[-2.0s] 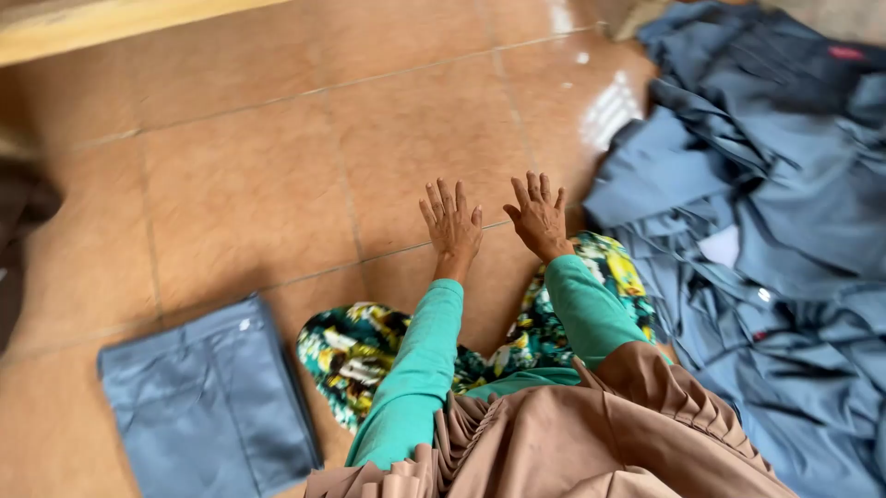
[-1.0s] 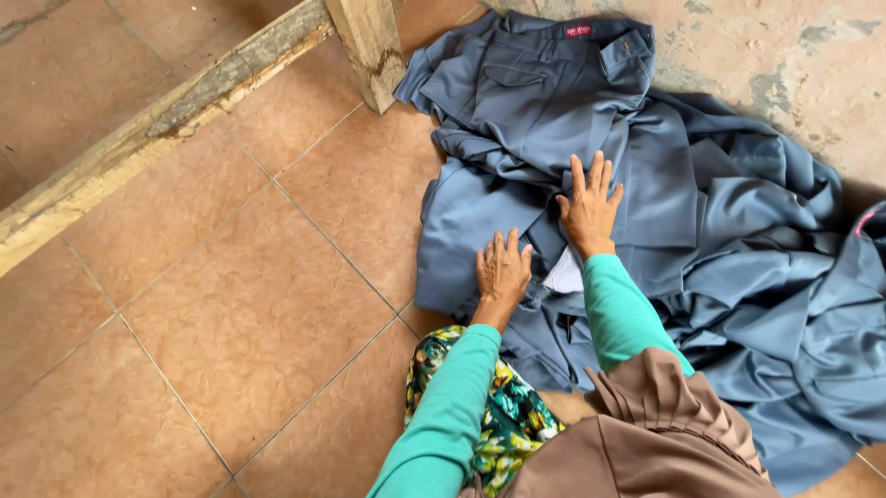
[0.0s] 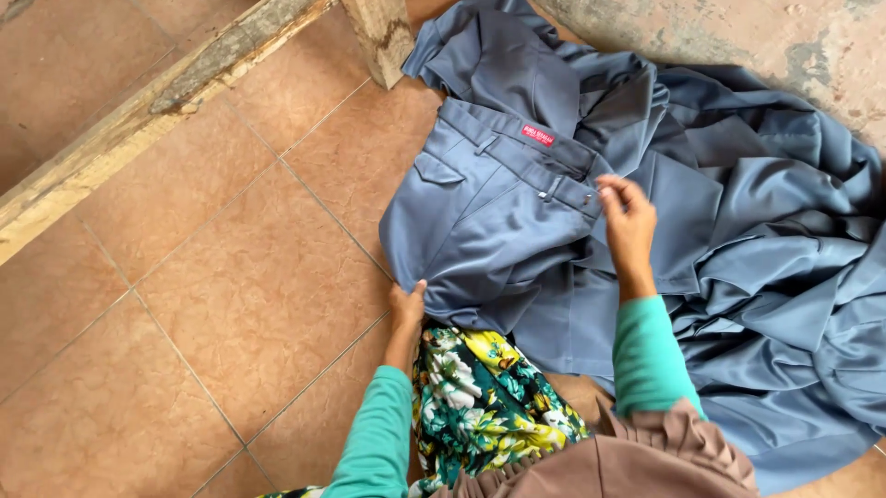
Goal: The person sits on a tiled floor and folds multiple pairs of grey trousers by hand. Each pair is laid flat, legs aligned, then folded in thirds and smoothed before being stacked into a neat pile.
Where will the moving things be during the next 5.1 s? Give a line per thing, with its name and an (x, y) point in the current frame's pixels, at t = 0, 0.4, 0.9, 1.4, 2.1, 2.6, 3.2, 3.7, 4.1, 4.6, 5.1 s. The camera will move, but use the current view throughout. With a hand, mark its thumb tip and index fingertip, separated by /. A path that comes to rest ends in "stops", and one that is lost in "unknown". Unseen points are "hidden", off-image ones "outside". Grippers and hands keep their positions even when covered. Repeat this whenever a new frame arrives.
grey-blue trousers: (491, 221) (488, 218) (476, 190) (430, 192) (355, 270) (326, 322) (247, 373) (274, 350) (208, 409) (216, 395) (218, 394)
left hand: (424, 278)/(403, 278) (432, 241)/(422, 224) (470, 203)/(456, 206) (282, 259)/(283, 264) (249, 380)/(253, 387) (213, 439)/(228, 451) outside (250, 427)/(279, 409) outside (243, 443)/(238, 437) (208, 418)/(227, 421)
right hand: (606, 190)/(600, 180) (542, 200)/(547, 187) (474, 211)/(480, 218) (377, 205)/(383, 200) (328, 367)/(314, 374) (360, 421)/(352, 406) (283, 410)/(289, 417) (297, 404)/(300, 409) (347, 389)/(315, 387) (346, 345)/(336, 322) (350, 246)/(356, 224)

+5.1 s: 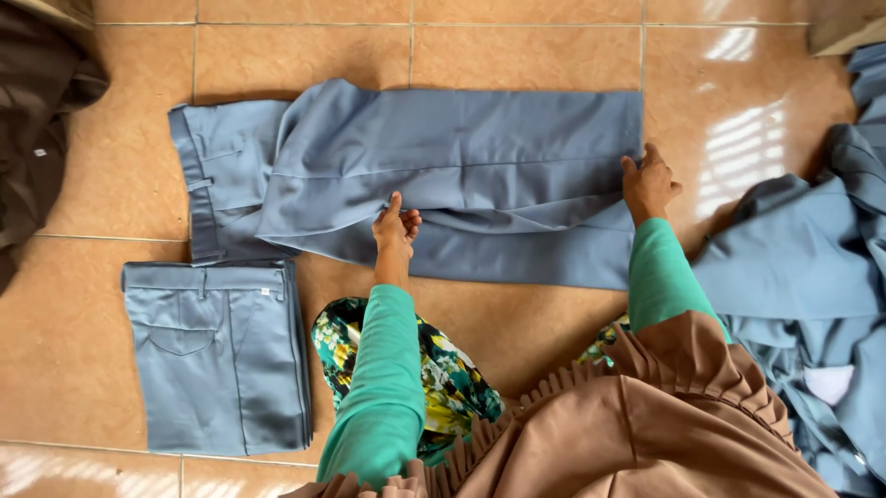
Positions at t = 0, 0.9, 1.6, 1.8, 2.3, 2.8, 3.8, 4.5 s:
grey-blue trousers: (408, 177) (413, 202) (411, 198) (423, 201) (412, 197) (422, 209) (437, 202) (446, 202)
left hand: (397, 192)/(400, 207) (398, 259)/(396, 256) (409, 246)/(397, 250) (402, 240)/(395, 249) (393, 249)/(393, 258) (465, 269)/(461, 241) (448, 216)/(434, 234) (451, 259)/(454, 237)
right hand: (624, 159)/(647, 145) (633, 243)/(645, 225) (602, 224)/(621, 213) (659, 213)/(677, 193) (648, 246)/(664, 244) (671, 238)/(680, 215) (531, 242)/(541, 218) (613, 257)/(622, 236)

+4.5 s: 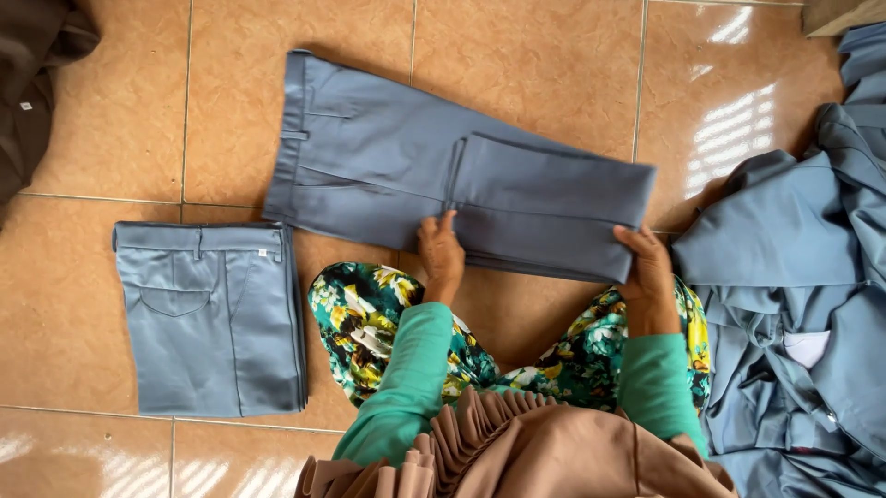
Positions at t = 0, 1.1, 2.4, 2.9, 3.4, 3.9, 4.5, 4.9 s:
grey-blue trousers: (450, 177) (508, 192) (435, 210) (514, 169) (507, 184) (484, 204) (377, 215) (191, 318)
left hand: (453, 236)/(456, 213) (487, 256)/(494, 257) (487, 200)/(436, 173) (471, 231)/(471, 246) (499, 250)/(479, 252) (475, 267)/(459, 268) (314, 277)/(311, 259) (226, 401)/(207, 392)
right hand: (615, 232)/(623, 212) (515, 278)/(534, 243) (498, 277)/(499, 253) (540, 254)/(543, 239) (497, 274)/(500, 267) (570, 202)/(572, 213) (444, 140)/(448, 108) (233, 238)/(244, 197)

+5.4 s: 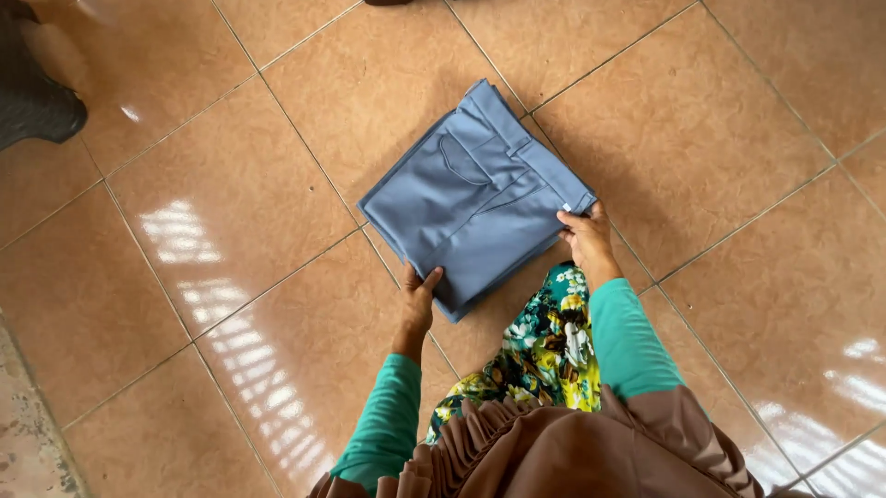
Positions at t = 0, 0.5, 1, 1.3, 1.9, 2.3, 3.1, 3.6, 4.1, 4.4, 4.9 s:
left hand: (440, 266)/(421, 246) (447, 276)/(403, 262) (427, 263)/(391, 244) (430, 266)/(397, 249) (494, 225)/(474, 192) (556, 213)/(531, 175) (723, 298)/(724, 250) (861, 466)/(863, 418) outside outside outside
right hand: (554, 213)/(577, 195) (550, 202)/(568, 170) (543, 222)/(567, 192) (544, 216)/(566, 185) (549, 214)/(572, 179) (575, 221)/(600, 189) (718, 312)/(758, 300) (848, 487)/outside outside outside outside

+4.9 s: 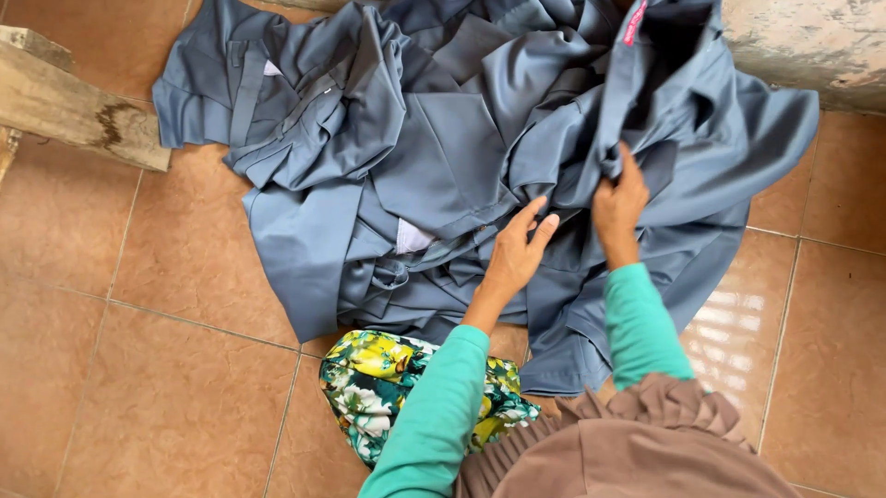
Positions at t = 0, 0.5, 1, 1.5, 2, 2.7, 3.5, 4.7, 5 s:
grey-blue trousers: (692, 138) (584, 213) (535, 271) (534, 272) (525, 294) (498, 274) (261, 345) outside outside
left hand: (554, 218)/(543, 195) (433, 250)/(422, 238) (383, 297)/(388, 273) (390, 309)/(395, 289) (404, 338)/(386, 324) (334, 313)/(320, 283) outside outside outside/(285, 488)
right hand: (609, 174)/(614, 143) (446, 288)/(435, 276) (446, 288)/(431, 285) (473, 258)/(460, 257) (438, 325)/(438, 317) (517, 275)/(517, 274) (327, 270)/(329, 272) (270, 485)/(276, 484) (281, 496)/(290, 494)

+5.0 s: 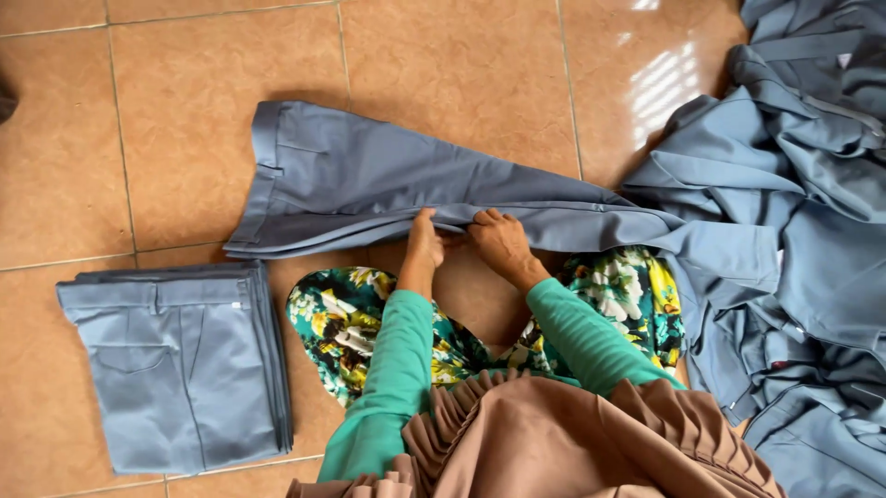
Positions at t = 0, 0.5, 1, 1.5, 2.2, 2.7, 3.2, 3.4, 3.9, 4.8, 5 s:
grey-blue trousers: (464, 194) (359, 173) (337, 175) (343, 180) (332, 163) (326, 163) (332, 162) (327, 153) (324, 155) (344, 166) (344, 167)
left hand: (432, 199)/(443, 221) (262, 191)/(266, 211) (328, 208)/(332, 230) (325, 209)/(332, 222) (276, 192)/(277, 203) (295, 208)/(303, 219) (336, 222)/(328, 234) (367, 196)/(391, 210) (337, 175)/(350, 184) (364, 209)/(361, 228) (362, 211)/(360, 229)
right hand: (473, 229)/(478, 236) (487, 233)/(479, 229) (509, 180)/(507, 189) (560, 227)/(564, 204) (522, 187)/(531, 156) (560, 173)/(567, 150) (427, 143)/(402, 129) (417, 141)/(400, 135) (507, 127)/(502, 131) (577, 215)/(592, 188) (570, 218)/(576, 197)

